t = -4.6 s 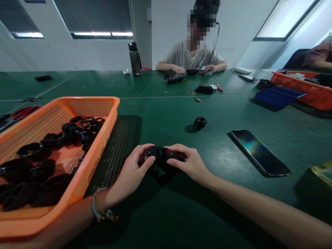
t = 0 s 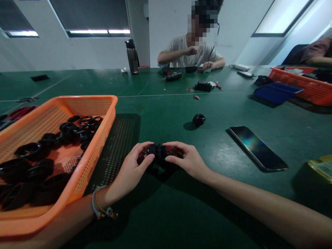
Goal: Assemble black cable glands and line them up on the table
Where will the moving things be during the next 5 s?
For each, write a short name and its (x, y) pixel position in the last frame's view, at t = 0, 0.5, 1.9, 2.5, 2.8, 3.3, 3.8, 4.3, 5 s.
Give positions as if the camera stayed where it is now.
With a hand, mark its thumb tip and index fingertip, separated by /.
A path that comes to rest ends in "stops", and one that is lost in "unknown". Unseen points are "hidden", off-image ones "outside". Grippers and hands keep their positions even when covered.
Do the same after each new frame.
black cable gland: (157, 151) (157, 151) (157, 150) (157, 151) (157, 151) (157, 151) (157, 151) (158, 152) (159, 158)
left hand: (152, 154)/(154, 145) (152, 154)/(153, 145) (153, 155)/(154, 145) (152, 155)/(154, 146) (153, 154)/(154, 145) (153, 154)/(154, 145) (153, 155)/(155, 145) (154, 157)/(155, 146) (158, 163)/(160, 154)
right hand: (164, 159)/(161, 148) (165, 159)/(160, 148) (164, 158)/(161, 148) (165, 159)/(161, 150) (165, 159)/(161, 147) (164, 159)/(161, 149) (164, 159)/(161, 149) (165, 156)/(161, 151) (161, 167)/(159, 154)

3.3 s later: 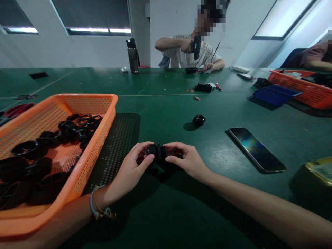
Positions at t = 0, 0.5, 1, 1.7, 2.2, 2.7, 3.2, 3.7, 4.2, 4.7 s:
black cable gland: (157, 151) (157, 151) (157, 152) (159, 158) stops
left hand: (152, 154)/(154, 145) (152, 155)/(154, 145) (154, 157)/(154, 146) (158, 163)/(159, 154) (159, 164)/(160, 154) (157, 161)/(158, 156) (159, 164)/(160, 156) (156, 160)/(158, 157) (158, 164)/(160, 153) (160, 165)/(161, 152)
right hand: (163, 159)/(161, 149) (163, 159)/(160, 149) (165, 156)/(161, 151) (160, 167)/(159, 154) (161, 165)/(158, 157) (161, 167)/(159, 154) (161, 168)/(159, 156) (159, 172)/(158, 150) (163, 168)/(160, 152) (161, 166)/(159, 155)

